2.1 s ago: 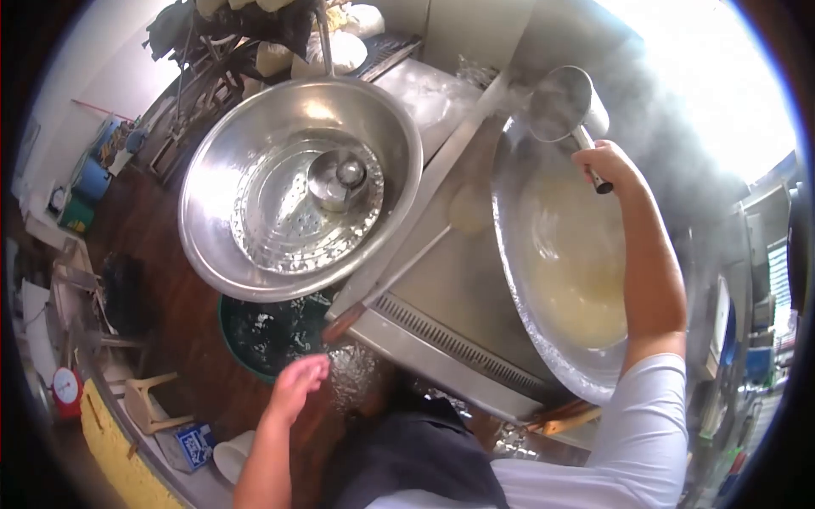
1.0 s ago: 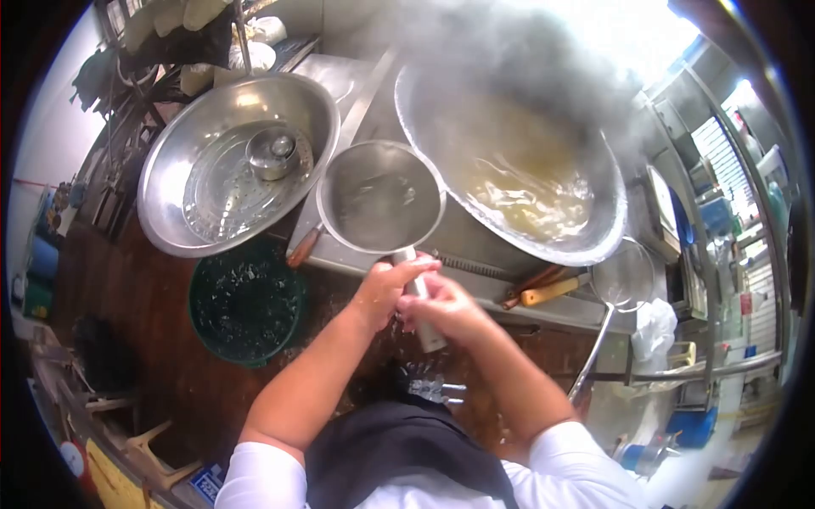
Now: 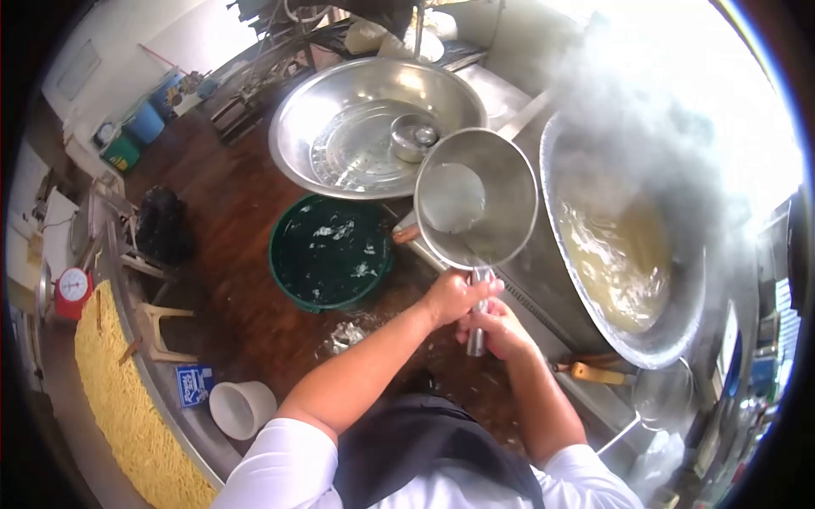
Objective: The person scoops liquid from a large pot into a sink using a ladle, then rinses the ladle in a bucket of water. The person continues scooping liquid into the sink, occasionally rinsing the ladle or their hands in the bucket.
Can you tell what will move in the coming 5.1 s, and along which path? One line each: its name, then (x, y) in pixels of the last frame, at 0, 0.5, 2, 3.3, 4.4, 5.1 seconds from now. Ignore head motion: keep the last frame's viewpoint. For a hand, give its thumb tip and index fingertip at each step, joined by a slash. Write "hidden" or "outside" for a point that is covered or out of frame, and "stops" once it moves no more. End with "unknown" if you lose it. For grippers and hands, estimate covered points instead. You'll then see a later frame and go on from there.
large steel dipper ladle: (476, 207) (648, 269) (598, 227) (676, 276) (605, 237) (587, 211)
left hand: (496, 285)/(490, 274) (350, 364)/(344, 371) (334, 368)/(332, 369) (354, 349)/(351, 350) (334, 383)/(332, 385) (317, 391)/(316, 394)
right hand: (469, 312)/(461, 304) (630, 328)/(639, 324) (590, 290)/(595, 291) (667, 311)/(672, 311) (607, 297)/(611, 304) (592, 283)/(605, 280)

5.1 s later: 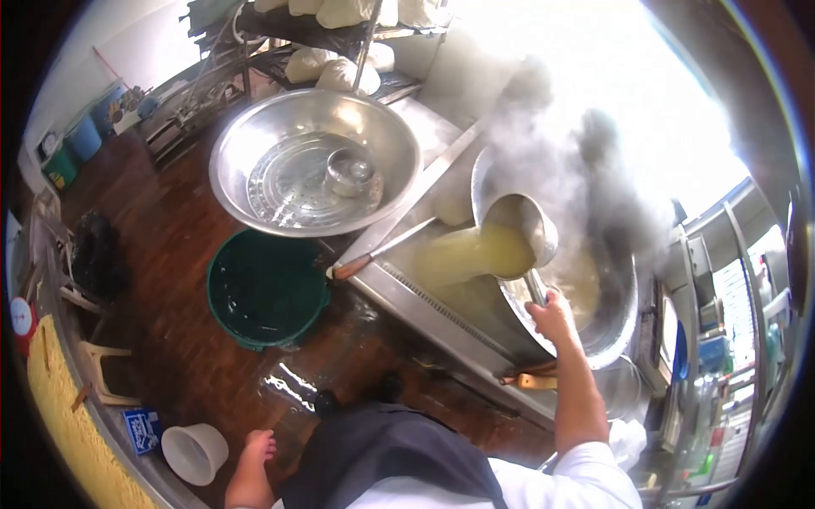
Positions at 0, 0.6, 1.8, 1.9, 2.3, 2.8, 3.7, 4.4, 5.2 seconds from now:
large steel dipper ladle: (520, 239) (570, 259) (536, 259) (536, 254) (528, 247) (523, 240) (613, 289) (537, 263) (520, 246)
left hand: (272, 430)/(271, 433) (291, 397)/(289, 399) (290, 406)/(289, 408) (282, 404)/(281, 406) (287, 410)/(285, 413) (276, 405)/(274, 407) (300, 383)/(297, 385) (297, 396)/(297, 398) (276, 402)/(276, 405)
right hand: (529, 303)/(540, 298) (570, 305)/(577, 300) (539, 316)/(537, 315) (530, 316)/(529, 314) (511, 311)/(516, 309) (507, 314)/(521, 308) (606, 327)/(611, 323) (540, 312)/(543, 312) (508, 314)/(517, 312)

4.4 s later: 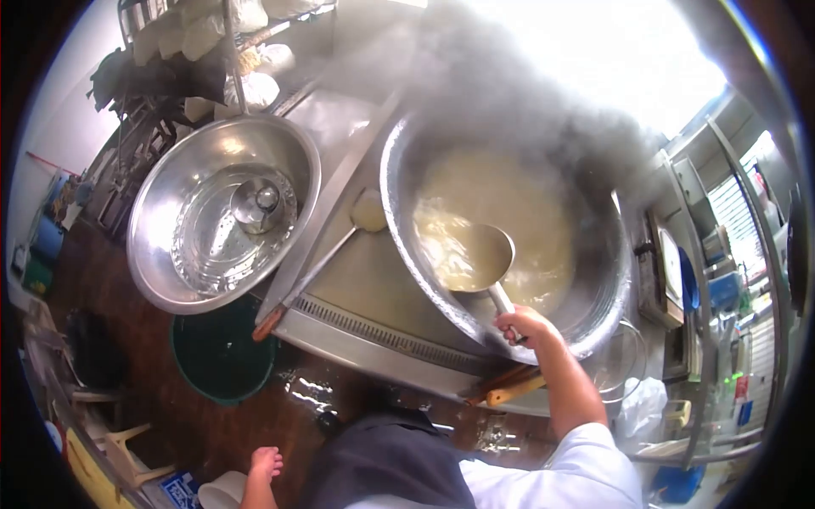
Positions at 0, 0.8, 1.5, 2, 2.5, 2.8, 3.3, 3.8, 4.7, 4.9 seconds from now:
large steel dipper ladle: (481, 260) (435, 264) (429, 227) (589, 257) (511, 265) (480, 263) (448, 269) (435, 261) (584, 255) (594, 263)
left hand: (276, 447)/(277, 447) (262, 454)/(264, 456) (269, 462)/(271, 464) (277, 437)/(277, 436) (287, 441)/(288, 442) (278, 451)/(279, 451) (274, 460)/(276, 461) (273, 468)/(274, 468) (280, 436)/(280, 436) (290, 432)/(290, 432)
right hand: (496, 321)/(501, 318) (439, 353)/(452, 345) (465, 327)/(481, 304) (586, 302)/(591, 297) (517, 311)/(521, 309) (498, 327)/(501, 323) (453, 351)/(463, 347) (446, 357)/(466, 338) (579, 301)/(586, 294) (588, 302)/(594, 297)

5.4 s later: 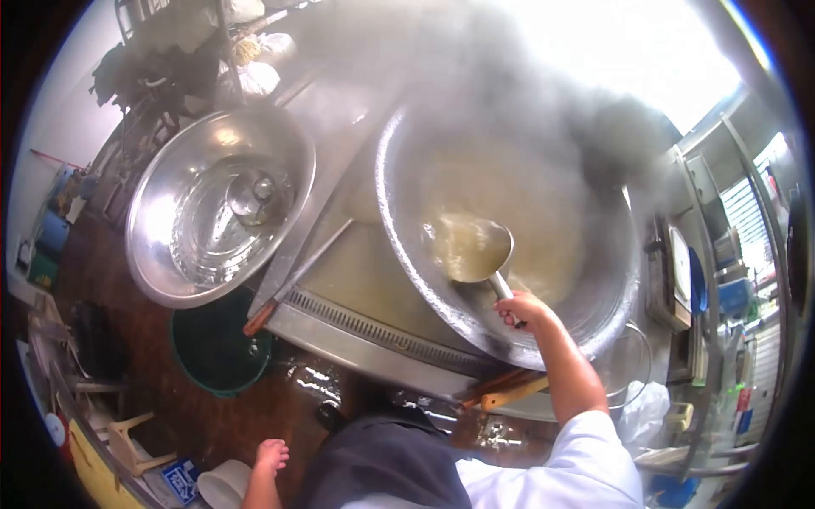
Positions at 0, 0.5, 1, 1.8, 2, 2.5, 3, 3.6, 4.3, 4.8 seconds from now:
large steel dipper ladle: (481, 253) (463, 268) (441, 273) (408, 220) (468, 216) (587, 261) (490, 264) (444, 277) (432, 270) (403, 258)
left hand: (282, 441)/(283, 440) (270, 447)/(271, 448) (264, 454)/(265, 455) (266, 448)/(267, 451) (267, 437)/(268, 437) (285, 430)/(287, 429) (284, 438)/(285, 438) (269, 445)/(270, 446) (273, 439)/(277, 439) (396, 414)/(409, 411)
right hand: (497, 307)/(501, 305) (450, 351)/(459, 345) (431, 366)/(448, 352) (450, 335)/(465, 306) (497, 310)/(509, 293) (579, 301)/(586, 297) (503, 324)/(508, 322) (438, 352)/(447, 351) (421, 360)/(440, 351) (413, 362)/(442, 343)

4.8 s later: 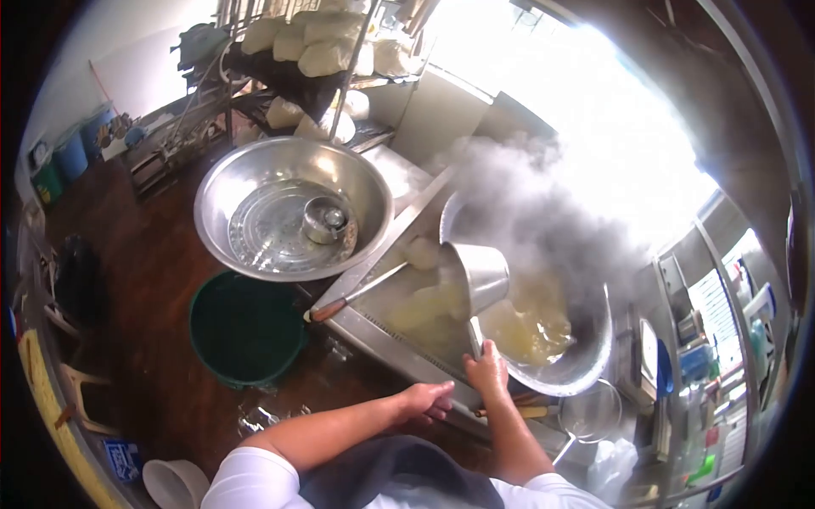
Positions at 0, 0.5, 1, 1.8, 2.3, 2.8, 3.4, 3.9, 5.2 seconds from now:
large steel dipper ladle: (472, 280) (425, 294) (429, 295) (540, 279) (561, 328) (509, 314) (499, 292) (493, 293) (580, 327)
left hand: (455, 385)/(454, 395) (446, 353)/(446, 354) (429, 352)/(429, 355) (384, 389)/(382, 392) (278, 442)/(273, 445) (298, 432)/(293, 434) (277, 433)/(275, 435) (260, 448)/(258, 451) (297, 417)/(294, 417)
right hand: (466, 354)/(485, 344) (433, 371)/(441, 353) (480, 351)/(465, 350) (529, 340)/(530, 339) (560, 361)/(563, 358) (524, 354)/(524, 352) (488, 348)/(494, 348) (476, 359)/(487, 356) (575, 358)/(579, 356)

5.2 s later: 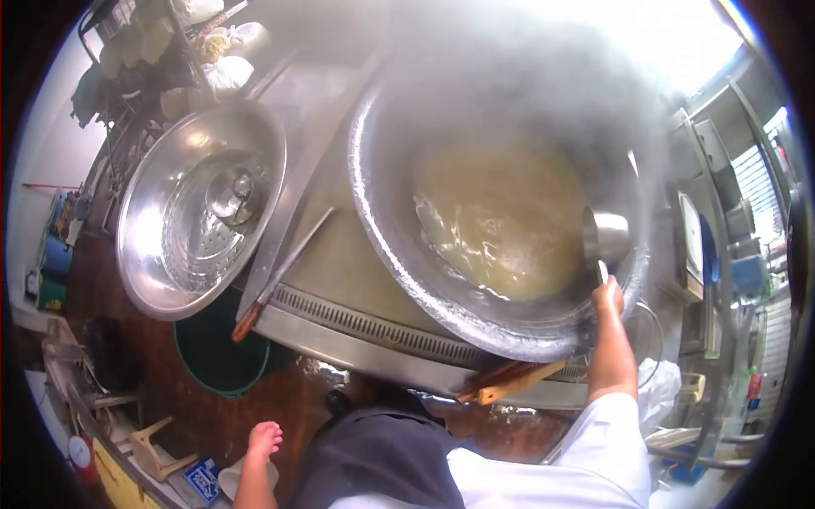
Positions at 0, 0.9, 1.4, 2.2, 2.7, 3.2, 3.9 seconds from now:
large steel dipper ladle: (605, 238) (424, 250) (405, 263) (352, 233) (540, 217) (560, 229) (441, 249)
left hand: (276, 425)/(277, 423) (279, 438)/(281, 439) (273, 444)/(275, 444) (273, 453)/(275, 453) (267, 431)/(268, 429) (283, 432)/(283, 430) (270, 436)/(272, 436)
right hand: (601, 285)/(606, 280) (427, 339)/(436, 339) (408, 364)/(429, 349) (406, 353)/(428, 328) (554, 291)/(565, 278) (555, 278)/(559, 276) (451, 340)/(459, 331)

